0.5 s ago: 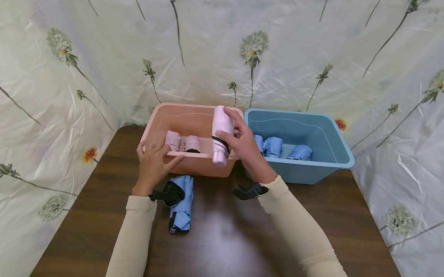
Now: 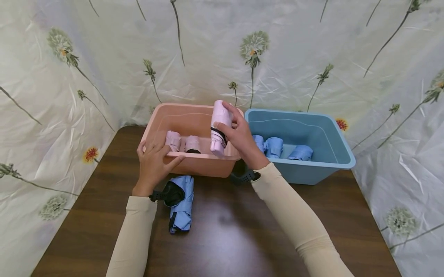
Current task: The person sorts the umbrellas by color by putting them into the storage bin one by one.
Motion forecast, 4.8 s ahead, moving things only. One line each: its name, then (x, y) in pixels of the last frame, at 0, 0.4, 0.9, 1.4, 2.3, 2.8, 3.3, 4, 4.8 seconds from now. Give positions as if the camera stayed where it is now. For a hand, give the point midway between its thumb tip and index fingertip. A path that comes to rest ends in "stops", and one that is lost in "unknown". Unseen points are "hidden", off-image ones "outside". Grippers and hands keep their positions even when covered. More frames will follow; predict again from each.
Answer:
folded pink umbrella: (221, 127) (218, 127) (216, 130) (215, 133) (215, 138) (212, 141) (208, 144) stops
right hand: (228, 113) (225, 113) (222, 118) (220, 121) (220, 129) (223, 129) (222, 127) stops

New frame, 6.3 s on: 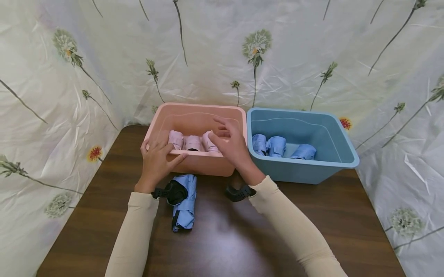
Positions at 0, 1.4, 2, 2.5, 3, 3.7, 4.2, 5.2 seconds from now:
folded blue and black umbrella: (184, 202) (184, 202) (184, 202) (184, 202) (183, 201) (185, 202) (190, 203) (199, 209)
right hand: (220, 126) (212, 170) (206, 181) (198, 186) (192, 186) (195, 187) (201, 189) (211, 193)

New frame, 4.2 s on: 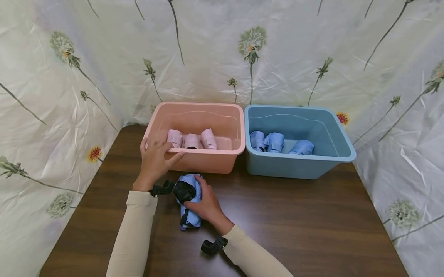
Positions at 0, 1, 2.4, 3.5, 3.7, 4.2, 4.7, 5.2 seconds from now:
folded blue and black umbrella: (189, 200) (199, 206) (229, 194) (260, 175) (267, 172) (289, 163) (308, 145) (320, 127)
right hand: (200, 186) (210, 190) (242, 179) (276, 161) (284, 159) (304, 151) (324, 136) (337, 119)

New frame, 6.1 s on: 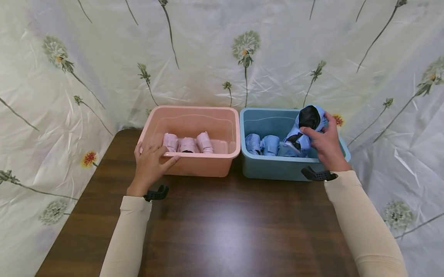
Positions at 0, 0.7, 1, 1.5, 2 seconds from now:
folded blue and black umbrella: (305, 131) (280, 143) stops
right hand: (318, 119) (323, 122) (323, 122) (326, 122) (328, 122)

